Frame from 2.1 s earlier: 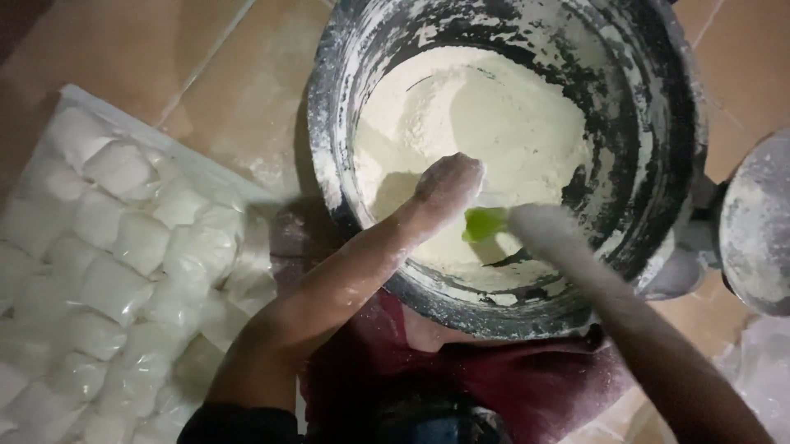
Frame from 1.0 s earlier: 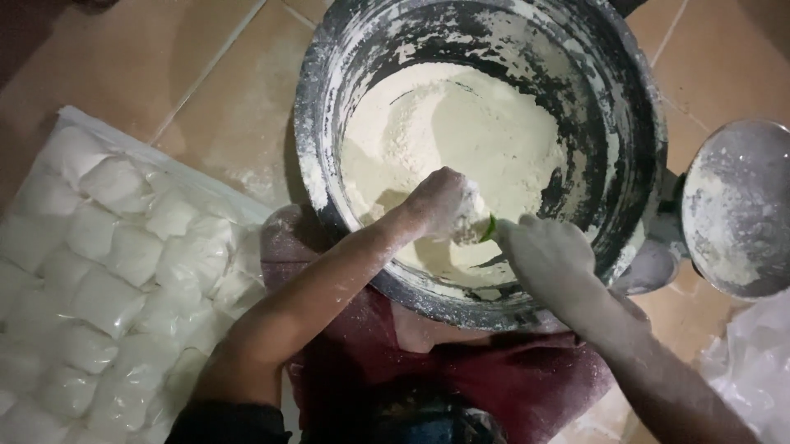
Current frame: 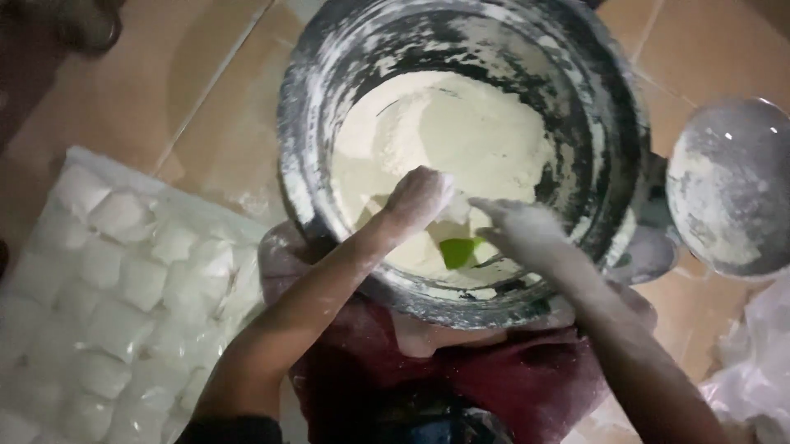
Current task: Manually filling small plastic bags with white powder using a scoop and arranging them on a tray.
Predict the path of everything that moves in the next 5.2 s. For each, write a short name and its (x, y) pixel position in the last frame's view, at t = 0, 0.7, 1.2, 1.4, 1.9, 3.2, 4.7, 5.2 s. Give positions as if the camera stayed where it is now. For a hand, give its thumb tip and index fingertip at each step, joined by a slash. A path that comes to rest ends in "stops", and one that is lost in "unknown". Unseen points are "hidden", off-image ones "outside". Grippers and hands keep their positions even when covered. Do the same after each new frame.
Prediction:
green plastic scoop: (463, 250) (463, 250) (463, 250) (463, 250) (463, 250) (506, 226) (448, 208) (459, 252)
small clear plastic bag: (452, 210) (674, 192) (755, 197) (724, 197) (729, 185) (729, 185) (729, 185) (704, 195)
left hand: (446, 183)/(441, 196) (728, 143)/(725, 162) outside (775, 160)/(768, 164) (616, 159)/(606, 153) (441, 176)/(448, 155) (763, 121)/outside (707, 160)/(725, 133)
right hand: (481, 232)/(473, 201) (752, 227)/(746, 208) outside (784, 220)/outside (730, 236)/(749, 231) (547, 250)/(554, 237) (523, 227)/(535, 203) (708, 224)/(740, 197)

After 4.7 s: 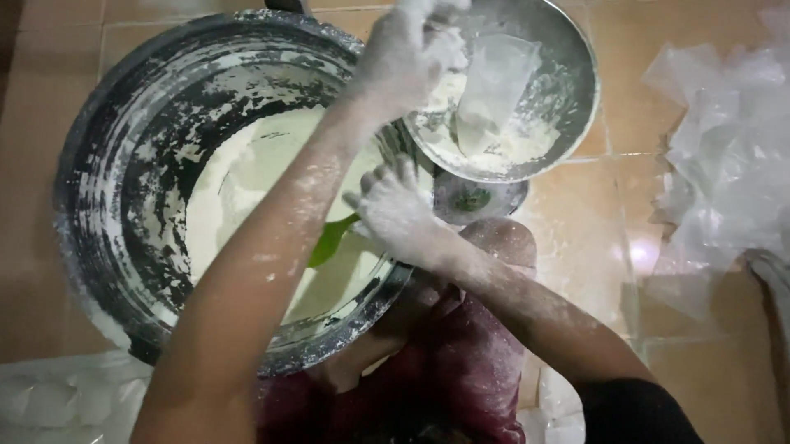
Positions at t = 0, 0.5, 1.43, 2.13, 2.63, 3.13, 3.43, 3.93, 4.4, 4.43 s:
green plastic scoop: (332, 237) (373, 265) stops
small clear plastic bag: (491, 92) (486, 114) (282, 191) outside outside hidden hidden hidden hidden hidden
left hand: (447, 40)/(461, 10) (483, 79)/(478, 50) (272, 213)/(314, 189) outside/(195, 427) outside outside (278, 426)/(252, 413) (600, 364)/(602, 344) (656, 378)/(653, 364) (653, 376)/(649, 361)
right hand: (352, 232)/(356, 204) (482, 144)/(495, 105) (289, 187)/(283, 169) outside outside outside (455, 378)/(442, 370) (677, 409)/(688, 394) (654, 429)/(665, 442) (655, 429)/(665, 442)

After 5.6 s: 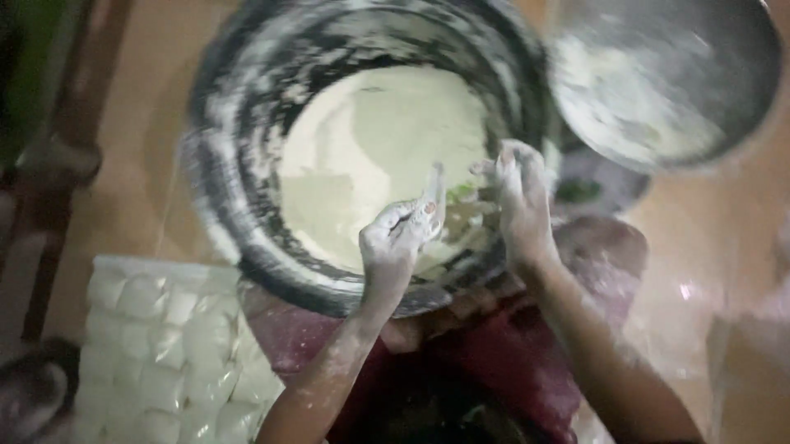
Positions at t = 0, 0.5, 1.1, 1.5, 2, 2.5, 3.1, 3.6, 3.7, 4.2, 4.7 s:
green plastic scoop: (462, 194) (462, 194) (413, 222) (424, 213) (463, 84) (497, 181) (489, 136) (410, 77) (385, 85) (385, 161) (391, 101)
small clear plastic bag: (459, 197) (384, 176) (344, 167) (316, 143) (317, 149) (335, 153) (330, 148) (343, 140) (342, 139) (301, 122) (323, 133)
left hand: (430, 218)/(428, 212) (370, 180)/(366, 172) (342, 157)/(345, 157) (322, 146)/(327, 140) (323, 147)/(322, 143) (339, 153)/(340, 149) (334, 145)/(339, 144) (343, 148)/(344, 145) (336, 147)/(337, 143) (291, 131)/(287, 126) (315, 133)/(311, 129)
right hand: (500, 160)/(500, 149) (399, 170)/(408, 168) (439, 206)/(417, 200) (454, 206)/(456, 204) (496, 91)/(498, 95) (512, 175)/(523, 179) (514, 129)/(518, 131) (432, 93)/(434, 99) (408, 94)/(409, 99) (369, 191)/(370, 194) (434, 118)/(435, 118)

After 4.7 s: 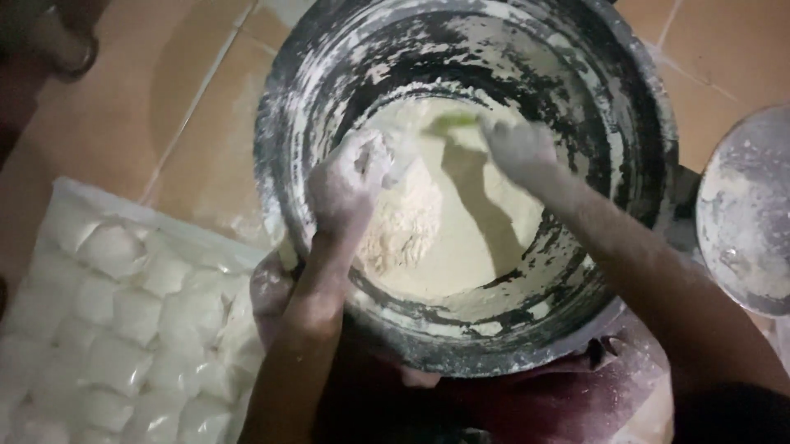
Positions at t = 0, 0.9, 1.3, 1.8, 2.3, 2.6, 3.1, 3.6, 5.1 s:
green plastic scoop: (462, 121) (538, 223) (518, 247) (495, 254) (508, 224) (477, 221) (478, 222) (479, 223) (452, 233)
small clear plastic bag: (394, 154) (421, 179) (430, 190) (438, 201) (434, 212) (435, 212) (422, 231) (442, 202) (430, 219)
left hand: (383, 150)/(377, 143) (410, 176)/(408, 165) (424, 186)/(426, 179) (430, 194)/(427, 191) (435, 201)/(437, 196) (443, 212)/(449, 203) (440, 206)/(435, 217) (427, 185)/(423, 199) (430, 198)/(429, 218)
right hand: (499, 148)/(497, 147) (544, 201)/(552, 211) (526, 234)/(531, 240) (508, 267)/(513, 259) (532, 257)/(528, 238) (486, 243)/(484, 236) (458, 212)/(466, 221) (499, 232)/(513, 235) (474, 225)/(485, 235)

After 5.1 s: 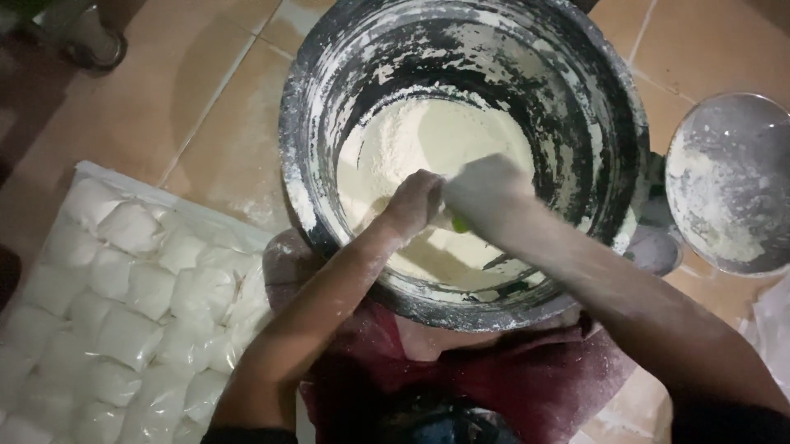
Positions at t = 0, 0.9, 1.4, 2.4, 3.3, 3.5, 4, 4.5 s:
green plastic scoop: (459, 222) (479, 236) (479, 236) (479, 236) (519, 214) (665, 205) outside outside
small clear plastic bag: (438, 212) (495, 191) (737, 170) (718, 188) (718, 188) (718, 188) (685, 170) (695, 180)
left hand: (443, 183)/(442, 200) (540, 142)/(520, 156) outside (489, 164)/(482, 154) (463, 184)/(462, 146) (553, 167)/(558, 115) (744, 119)/(727, 99) (764, 113)/(718, 87)
right hand: (482, 206)/(492, 214) (589, 198)/(579, 207) outside (547, 221)/(546, 219) (560, 240)/(562, 222) (714, 241)/(713, 229) outside outside

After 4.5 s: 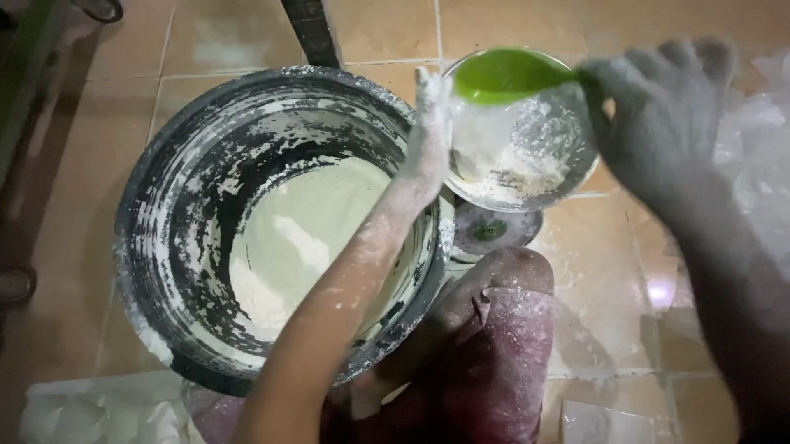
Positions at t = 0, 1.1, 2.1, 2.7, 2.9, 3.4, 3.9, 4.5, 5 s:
green plastic scoop: (518, 76) (383, 289) stops
small clear plastic bag: (484, 133) (465, 135) (261, 318) outside outside outside hidden hidden hidden
small clear plastic bag: hidden hidden hidden hidden hidden hidden hidden (627, 424) outside
left hand: (412, 86)/(428, 64) (445, 103)/(447, 114) (206, 381)/(212, 350) outside outside outside outside (537, 377)/(544, 360) (629, 380)/(630, 374)
right hand: (575, 73)/(588, 75) (473, 157)/(485, 154) outside outside outside outside outside (648, 387)/(650, 375) (630, 440)/(631, 435)

